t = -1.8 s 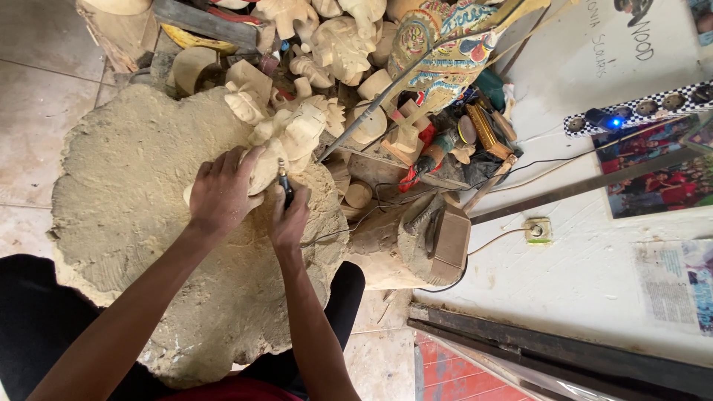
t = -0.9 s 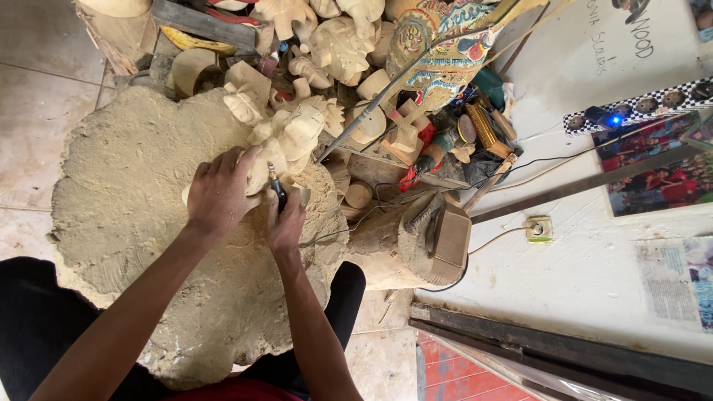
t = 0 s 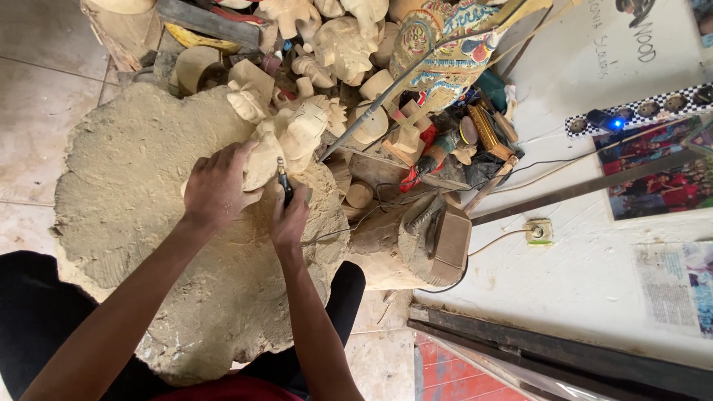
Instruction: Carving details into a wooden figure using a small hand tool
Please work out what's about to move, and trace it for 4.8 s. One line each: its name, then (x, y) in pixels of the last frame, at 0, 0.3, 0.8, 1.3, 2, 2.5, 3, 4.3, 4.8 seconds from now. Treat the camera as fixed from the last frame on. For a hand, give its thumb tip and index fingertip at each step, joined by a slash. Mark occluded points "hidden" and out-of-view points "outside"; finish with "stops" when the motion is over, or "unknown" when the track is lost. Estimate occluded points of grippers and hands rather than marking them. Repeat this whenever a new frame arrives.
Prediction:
left hand: (263, 187)/(254, 140) (255, 188)/(246, 140) (252, 190)/(245, 137) (255, 189)/(245, 134) (254, 188)/(244, 135) (254, 189)/(241, 133) (256, 190)/(245, 135) (255, 191)/(248, 143) (255, 191)/(248, 142)

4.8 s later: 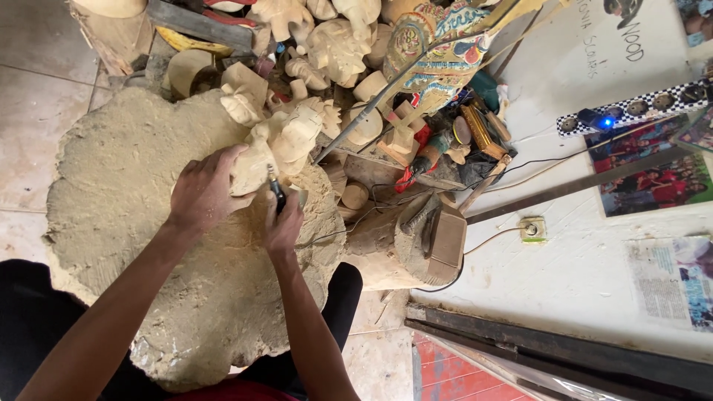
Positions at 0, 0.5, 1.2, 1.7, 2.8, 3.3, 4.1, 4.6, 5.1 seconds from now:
right hand: (268, 194)/(276, 192) (268, 193)/(277, 191) (267, 193)/(276, 190) (265, 193)/(274, 189) (273, 190)/(278, 191) (286, 195)/(287, 190) (279, 195)/(282, 190) stops

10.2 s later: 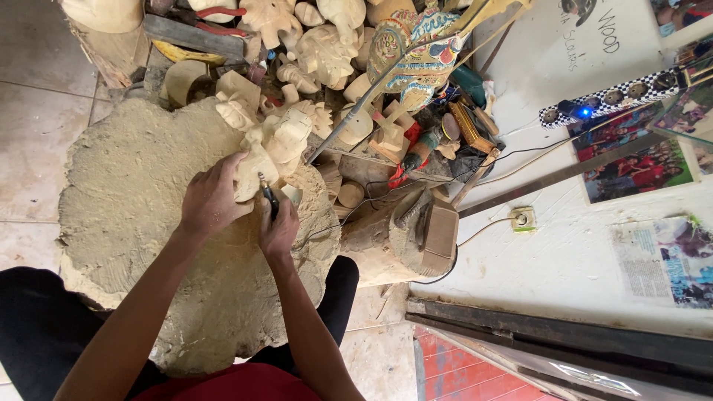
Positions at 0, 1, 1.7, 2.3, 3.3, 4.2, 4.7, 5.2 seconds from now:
right hand: (264, 200)/(271, 193) (265, 199)/(274, 192) (270, 199)/(276, 192) (264, 202)/(272, 194) (258, 198)/(266, 202) stops

